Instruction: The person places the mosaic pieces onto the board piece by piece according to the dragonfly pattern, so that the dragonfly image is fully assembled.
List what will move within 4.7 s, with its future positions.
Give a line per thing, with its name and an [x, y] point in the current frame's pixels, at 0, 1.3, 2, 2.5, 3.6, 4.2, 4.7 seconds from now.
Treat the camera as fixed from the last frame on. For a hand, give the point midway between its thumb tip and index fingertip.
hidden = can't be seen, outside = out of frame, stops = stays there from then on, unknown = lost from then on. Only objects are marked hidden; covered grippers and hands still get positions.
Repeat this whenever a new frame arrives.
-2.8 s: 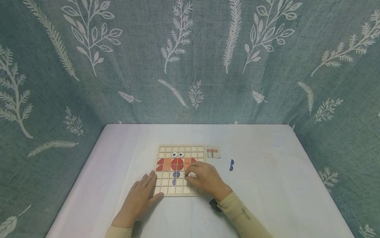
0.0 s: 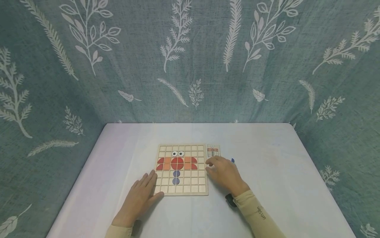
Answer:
blue semicircle mosaic piece: hidden [226, 172] [224, 172] [223, 171] [206, 172] [198, 174] [191, 176]
right hand: [202, 165] [221, 170] [220, 172] [218, 171] [202, 172] [194, 175] [187, 177]

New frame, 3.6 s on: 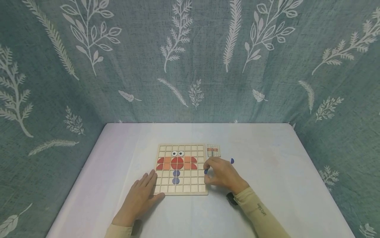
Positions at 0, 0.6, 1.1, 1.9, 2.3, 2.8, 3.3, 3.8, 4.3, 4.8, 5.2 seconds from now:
blue semicircle mosaic piece: [206, 171] [198, 173] [191, 176] [172, 188] stops
right hand: [201, 172] [194, 175] [187, 176] [167, 187] [167, 187] [167, 188] [167, 189] [170, 186] [198, 171] [219, 159] [226, 161]

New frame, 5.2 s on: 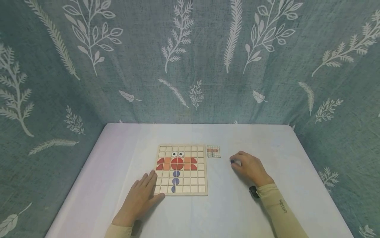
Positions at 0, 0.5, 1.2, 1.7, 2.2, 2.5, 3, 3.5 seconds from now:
blue semicircle mosaic piece: [232, 162] [233, 162] [229, 163] [214, 166] [201, 171] [195, 176] [185, 182] [179, 188]
right hand: [226, 162] [227, 164] [222, 164] [207, 166] [195, 171] [189, 176] [181, 182] [176, 187]

